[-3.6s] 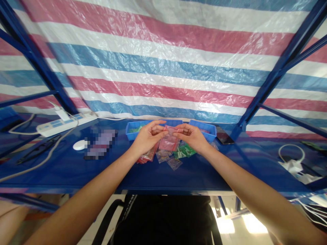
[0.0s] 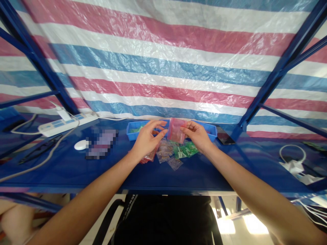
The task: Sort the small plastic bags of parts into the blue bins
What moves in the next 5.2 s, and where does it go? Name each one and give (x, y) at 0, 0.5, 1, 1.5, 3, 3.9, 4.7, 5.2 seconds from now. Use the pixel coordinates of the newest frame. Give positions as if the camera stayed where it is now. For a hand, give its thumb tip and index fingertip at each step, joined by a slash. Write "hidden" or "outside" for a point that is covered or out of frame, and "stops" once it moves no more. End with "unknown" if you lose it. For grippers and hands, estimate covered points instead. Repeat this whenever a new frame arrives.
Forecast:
pink plastic bag of parts: (177, 131) (172, 133) (172, 137) (170, 137) (195, 124) hidden (199, 130) (199, 130)
left hand: (169, 132)/(169, 126) (168, 131)/(168, 134) (170, 132)/(172, 134) (168, 130)/(167, 124) (172, 138)/(173, 134) (172, 140)/(173, 139) (172, 141)/(173, 141) (172, 141)/(173, 142)
right hand: (180, 129)/(182, 129) (179, 129)/(179, 129) (177, 133)/(175, 127) (177, 134)/(177, 125) (200, 118)/(200, 120) unknown

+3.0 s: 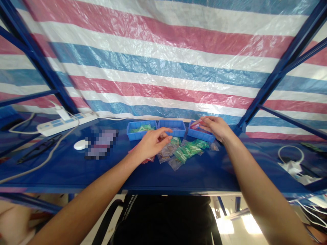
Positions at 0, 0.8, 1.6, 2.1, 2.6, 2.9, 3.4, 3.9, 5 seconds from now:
pink plastic bag of parts: (197, 125) hidden (201, 130) stops
small clear bag of parts: hidden hidden hidden hidden hidden hidden (165, 146) (166, 145) (172, 138)
left hand: (172, 138)/(174, 134) (172, 140)/(174, 139) (173, 141)/(173, 142) (172, 141)/(173, 142) (171, 140)/(172, 142) (170, 141)/(171, 139) (163, 142)/(169, 139) (163, 140)/(167, 137) (172, 140)/(173, 129)

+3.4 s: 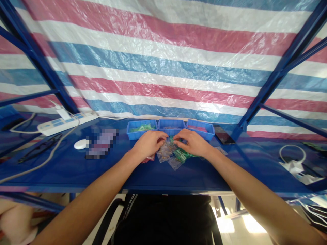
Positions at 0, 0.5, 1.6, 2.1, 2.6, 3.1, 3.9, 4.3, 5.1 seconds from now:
small clear bag of parts: (166, 146) (166, 145) (172, 137) (172, 138) (173, 137) (171, 137) (174, 135) stops
left hand: (163, 141)/(170, 139) (163, 139)/(168, 137) (172, 139)/(173, 128) (170, 142)/(173, 130) (174, 143)/(177, 133) (171, 137)/(173, 137) (175, 143)/(178, 135) (170, 136)/(170, 135) (174, 138)/(176, 135)
right hand: (176, 143)/(173, 141) (177, 141)/(174, 140) (175, 139)/(175, 132) (173, 141)/(172, 134) (176, 135)/(177, 130) (173, 138)/(173, 135) (177, 135)/(174, 130) (178, 129)/(173, 136) (177, 133)/(174, 132)

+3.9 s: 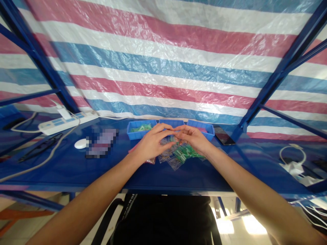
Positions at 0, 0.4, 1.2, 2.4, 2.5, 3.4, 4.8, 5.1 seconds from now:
small clear bag of parts: (174, 135) (175, 136) (175, 135) (178, 127) (178, 127) hidden hidden hidden
small clear bag of parts: hidden hidden hidden (167, 146) (167, 145) (170, 135) (171, 135) (173, 133)
left hand: (175, 143)/(178, 135) (170, 137)/(170, 135) (174, 138)/(176, 135) (166, 143)/(170, 139) (164, 142)/(170, 139) (172, 137)/(172, 126) (169, 139)/(171, 127) (173, 138)/(174, 130)
right hand: (177, 136)/(174, 130) (178, 130)/(173, 136) (177, 133)/(174, 132) (182, 125)/(181, 126) (183, 124)/(181, 126) (175, 139)/(173, 132) (172, 140)/(172, 132) (175, 134)/(178, 131)

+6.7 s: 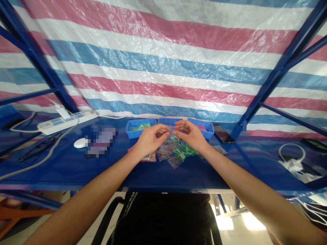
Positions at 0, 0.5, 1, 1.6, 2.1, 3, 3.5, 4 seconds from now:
small clear bag of parts: (172, 133) (173, 132) (170, 130) (173, 124) (175, 126) hidden hidden hidden
small clear bag of parts: hidden hidden hidden (166, 147) (166, 144) (169, 136) stops
left hand: (171, 134)/(171, 131) (173, 137)/(174, 132) (169, 131)/(167, 122) (175, 149)/(174, 140) (166, 142)/(172, 138) (169, 134)/(172, 134) (171, 134)/(171, 129) (168, 140)/(170, 131)
right hand: (173, 134)/(176, 127) (174, 133)/(176, 129) (175, 132)/(173, 132) (178, 127)/(176, 123) (177, 127)/(178, 123) (175, 132)/(174, 129) (174, 136)/(174, 130) (172, 139)/(171, 132)

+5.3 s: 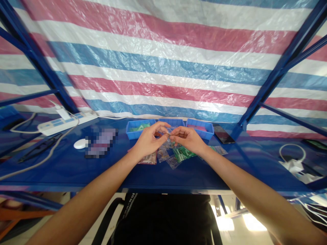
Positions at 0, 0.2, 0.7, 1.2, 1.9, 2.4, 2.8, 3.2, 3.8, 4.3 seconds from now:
small clear bag of parts: (169, 135) (170, 136) (173, 130) (171, 131) (171, 134) (169, 132) (172, 128) (172, 129) (172, 129) hidden
small bag of green parts: hidden hidden hidden hidden hidden hidden (176, 142) (176, 142) (176, 143) (172, 132)
left hand: (169, 136)/(171, 128) (169, 137)/(170, 128) (171, 135)/(172, 130) (169, 131)/(169, 131) (173, 137)/(173, 132) (168, 131)/(167, 123) (171, 144)/(170, 138) (172, 150)/(176, 146) (171, 147)/(178, 141) (169, 135)/(169, 129)
right hand: (170, 139)/(171, 136) (170, 140)/(171, 135) (174, 133)/(176, 129) (174, 133)/(175, 126) (173, 134)/(171, 133) (174, 134)/(172, 134) (177, 128)/(177, 127) (177, 132)/(176, 131) (176, 132)/(176, 131) (173, 138)/(173, 131)

